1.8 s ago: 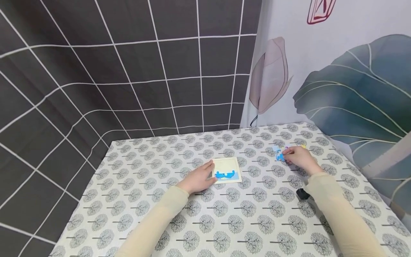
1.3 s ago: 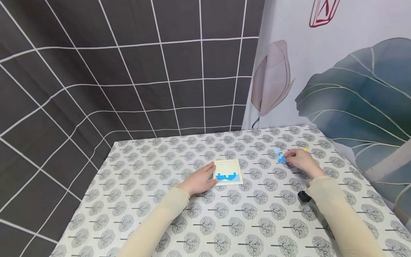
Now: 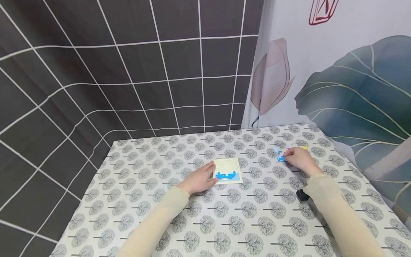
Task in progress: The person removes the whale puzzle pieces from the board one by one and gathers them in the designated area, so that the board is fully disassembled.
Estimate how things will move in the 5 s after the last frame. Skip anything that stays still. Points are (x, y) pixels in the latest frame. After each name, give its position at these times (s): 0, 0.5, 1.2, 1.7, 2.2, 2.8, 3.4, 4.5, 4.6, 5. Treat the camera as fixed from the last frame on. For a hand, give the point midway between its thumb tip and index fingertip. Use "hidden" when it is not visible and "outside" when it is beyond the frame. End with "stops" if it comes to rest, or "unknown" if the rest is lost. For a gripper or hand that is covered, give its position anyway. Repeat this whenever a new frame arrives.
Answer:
right hand: (288, 158) (287, 158) (285, 151) (262, 154) (247, 164) (240, 172) (237, 176) stops

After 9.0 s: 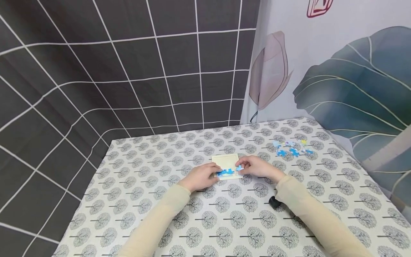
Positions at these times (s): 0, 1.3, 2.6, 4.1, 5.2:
light blue corner puzzle piece: (240, 168) (295, 161) (314, 160) stops
right hand: (240, 171) (298, 156) (320, 157) (318, 155) (263, 157)

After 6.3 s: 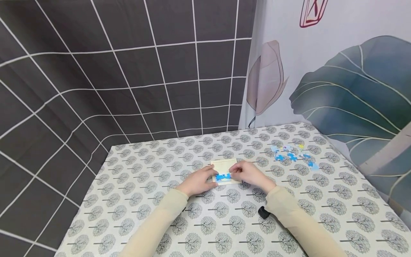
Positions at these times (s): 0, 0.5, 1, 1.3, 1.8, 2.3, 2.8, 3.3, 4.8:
blue edge puzzle piece: (227, 177) (227, 177) (226, 178) (226, 177) (226, 176) (226, 176) (226, 176) (227, 176) (244, 167)
right hand: (233, 174) (232, 176) (232, 178) (232, 178) (231, 176) (231, 174) (231, 174) (231, 174) (252, 164)

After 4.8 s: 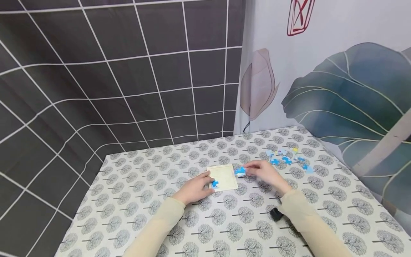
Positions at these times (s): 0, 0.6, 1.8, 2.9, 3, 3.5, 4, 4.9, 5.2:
blue edge puzzle piece: (240, 172) (282, 159) (293, 168) stops
right hand: (248, 169) (291, 156) (302, 166) (300, 167) (300, 168) (300, 169) (301, 165) (248, 166) (235, 174)

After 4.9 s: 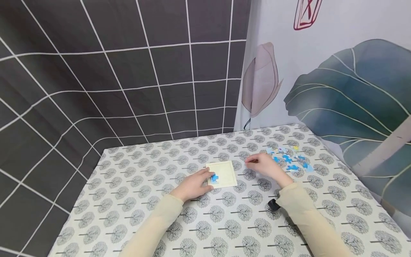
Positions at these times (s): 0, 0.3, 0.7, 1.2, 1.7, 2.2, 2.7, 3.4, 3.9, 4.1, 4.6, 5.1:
blue corner puzzle piece: (215, 178) (215, 178) (215, 178) (215, 179) (215, 180) (214, 180) (214, 180) (213, 179) (214, 179) (220, 177) (239, 170) (264, 167)
right hand: (248, 164) (235, 171) (225, 177) (221, 180) (219, 182) (217, 182) (218, 180) (217, 180) (218, 179) (223, 177) (242, 168) (267, 164)

